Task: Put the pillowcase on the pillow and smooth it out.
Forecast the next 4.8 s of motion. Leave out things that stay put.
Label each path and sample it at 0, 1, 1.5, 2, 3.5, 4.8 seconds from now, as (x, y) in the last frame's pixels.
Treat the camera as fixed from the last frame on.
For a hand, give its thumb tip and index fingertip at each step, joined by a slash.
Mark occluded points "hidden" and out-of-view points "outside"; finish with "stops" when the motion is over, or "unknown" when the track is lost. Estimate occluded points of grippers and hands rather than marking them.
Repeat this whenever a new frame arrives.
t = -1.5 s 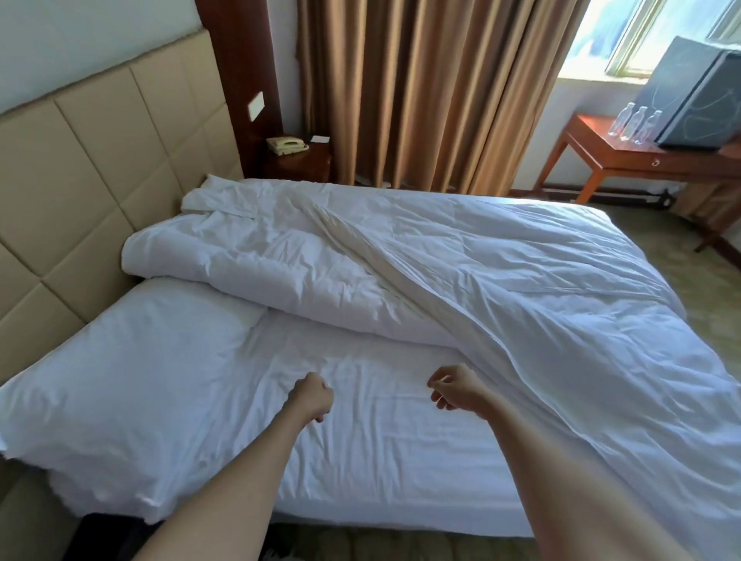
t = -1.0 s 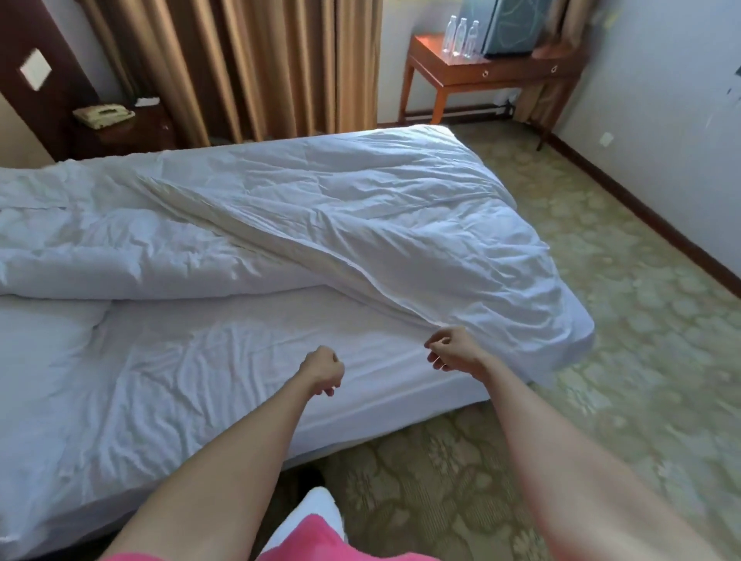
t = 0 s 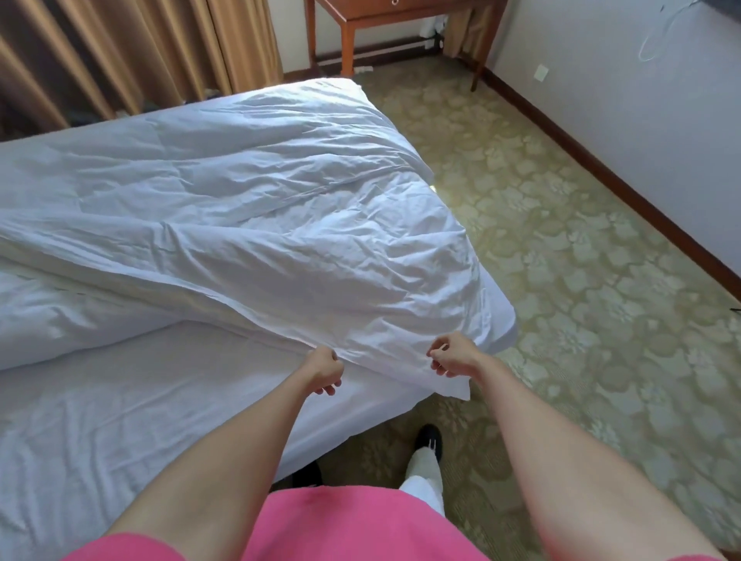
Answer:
white duvet: (243, 226) (329, 255) (330, 242) (348, 173) (398, 20) outside
left hand: (333, 365)/(336, 375) (390, 363)/(377, 371) (401, 310)/(404, 308) (452, 260)/(470, 262) (432, 51)/(431, 62) (371, 6)/(365, 16)
right hand: (437, 352)/(431, 358) (403, 366)/(395, 338) (424, 332)/(417, 322) (471, 261)/(461, 261) (459, 56)/(465, 52) outside/(379, 1)

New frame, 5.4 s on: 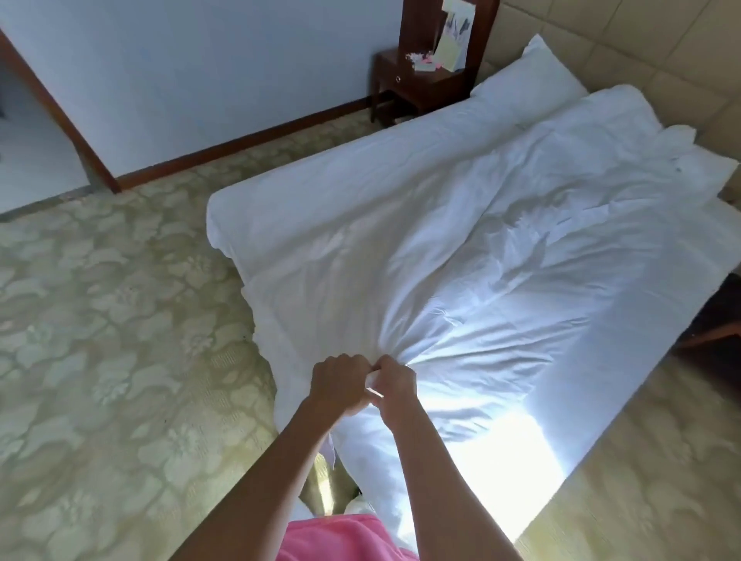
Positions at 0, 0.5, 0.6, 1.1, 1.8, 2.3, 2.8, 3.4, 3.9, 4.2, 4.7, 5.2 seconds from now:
white duvet: (486, 249) (477, 324) (467, 329) (522, 350) (432, 252) (432, 252) (432, 252) (432, 252) (432, 252) (432, 252) (432, 252) (620, 175)
left hand: (363, 387)/(362, 374) (381, 482)/(395, 471) (384, 514)/(397, 500) (396, 487)/(414, 500) (599, 523)/(584, 504) (727, 466)/(715, 455) outside/(737, 331) outside outside outside (730, 188)/(726, 190) (694, 201)/(677, 187)
right hand: (375, 377)/(374, 372) (415, 464)/(410, 467) (407, 507)/(407, 501) (444, 445)/(437, 464) (650, 547)/(647, 553) outside outside outside outside outside outside (694, 172)/(690, 189)

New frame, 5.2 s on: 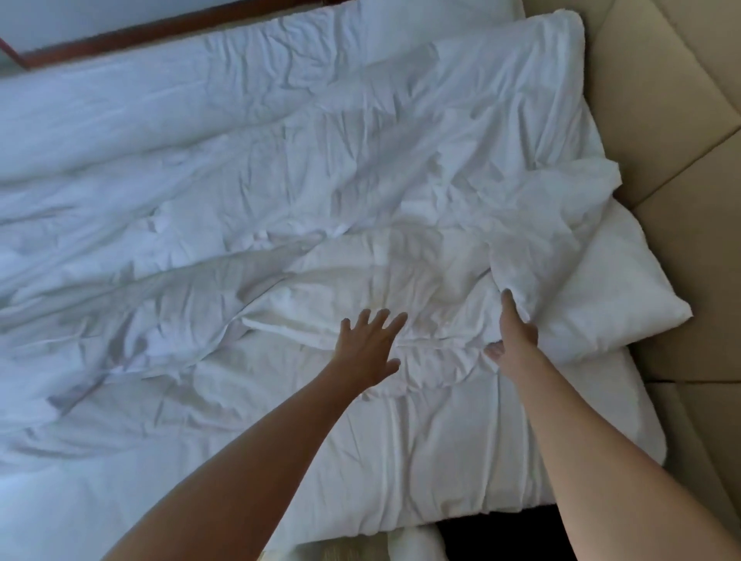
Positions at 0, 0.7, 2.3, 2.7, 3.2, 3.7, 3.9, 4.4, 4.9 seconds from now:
white duvet: (301, 237) (369, 268) (446, 223) (434, 220) (361, 233) (223, 293) (120, 309) (24, 329) (57, 328)
left hand: (398, 359)/(401, 310) (497, 363)/(510, 347) (652, 309)/(645, 311) (652, 316)/(631, 272) (479, 254)/(462, 228) (344, 286)/(345, 262) (204, 296)/(211, 267) (54, 378)/(77, 365) (80, 400)/(73, 384)
right hand: (502, 289)/(512, 319) (688, 300)/(692, 287) (645, 304)/(670, 305) (617, 301)/(625, 312) (445, 327)/(461, 302) (348, 221)/(389, 202) (207, 228)/(239, 197) (88, 341)/(105, 308) (168, 349)/(208, 303)

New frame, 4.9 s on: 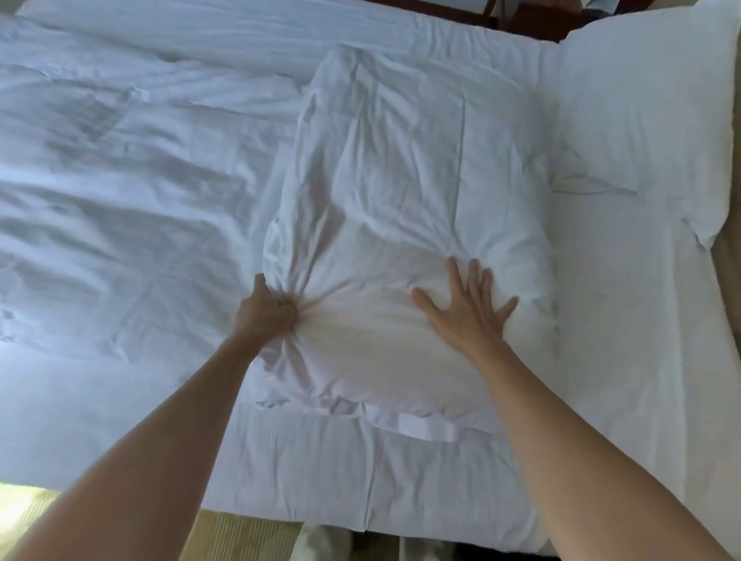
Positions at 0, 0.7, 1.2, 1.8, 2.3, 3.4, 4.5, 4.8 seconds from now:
white duvet: (301, 226) (327, 238) (357, 245) (362, 248) (362, 264) (384, 240) (392, 200) (390, 199)
left hand: (287, 308)/(272, 289) (281, 317)/(272, 316) (337, 313)/(339, 240) (350, 362)/(342, 270) (344, 357)/(332, 277) (410, 232)/(403, 204) (425, 129)/(416, 103) (401, 131)/(387, 104)
right hand: (418, 291)/(452, 260) (458, 324)/(497, 295) (475, 401)/(484, 309) (463, 399)/(468, 304) (448, 395)/(463, 305) (467, 215)/(478, 205) (449, 131)/(462, 115) (448, 135)/(470, 119)

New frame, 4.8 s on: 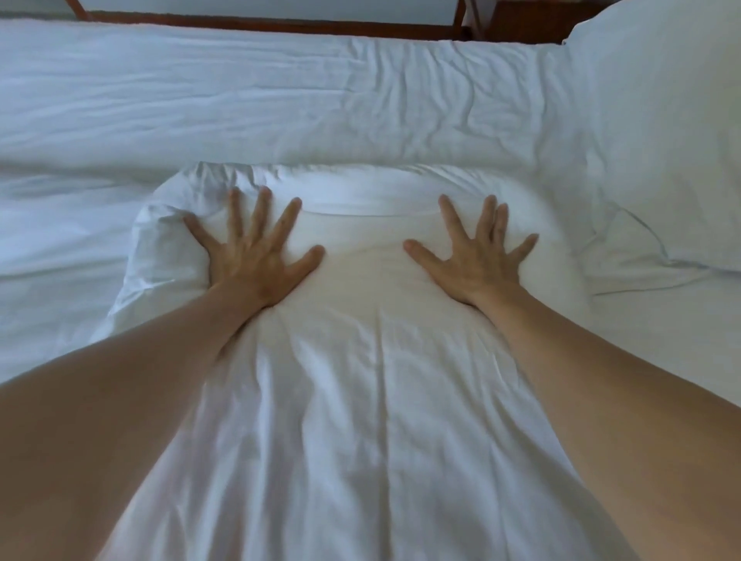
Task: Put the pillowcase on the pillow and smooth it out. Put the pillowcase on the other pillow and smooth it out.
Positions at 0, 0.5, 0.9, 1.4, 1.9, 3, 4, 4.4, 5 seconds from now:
white duvet: (324, 359) (318, 367) (300, 433) outside outside (136, 302) (136, 302) (136, 302) outside
left hand: (321, 246)/(295, 197) (305, 239)/(280, 205) (261, 336)/(239, 289) outside outside unknown
right hand: (407, 244)/(446, 200) (410, 226)/(458, 206) (449, 343)/(496, 296) outside outside unknown

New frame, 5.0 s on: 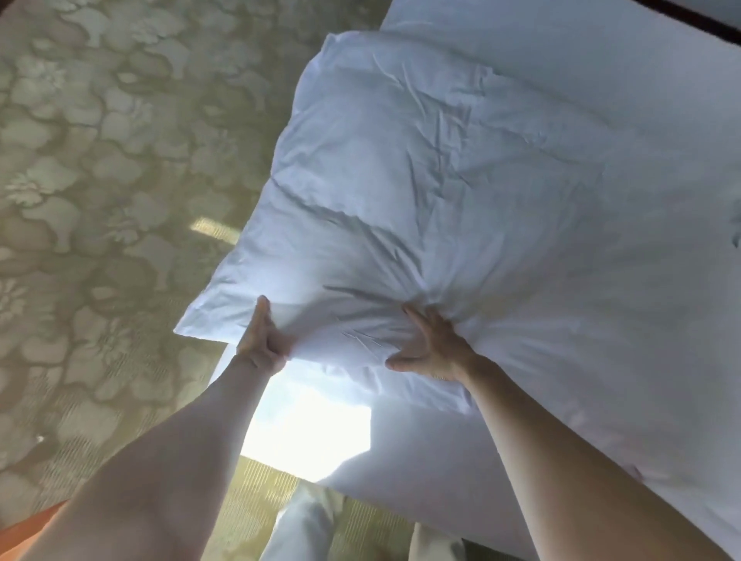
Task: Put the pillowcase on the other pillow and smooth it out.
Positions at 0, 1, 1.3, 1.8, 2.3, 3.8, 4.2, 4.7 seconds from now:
white duvet: (486, 243) outside outside outside outside outside outside outside
left hand: (275, 296)/(282, 311) outside outside outside outside outside/(740, 367) (660, 445)/(663, 343) (600, 428)/(627, 345)
right hand: (388, 363)/(406, 303) outside outside outside outside outside (728, 481)/outside (682, 444)/(700, 367)

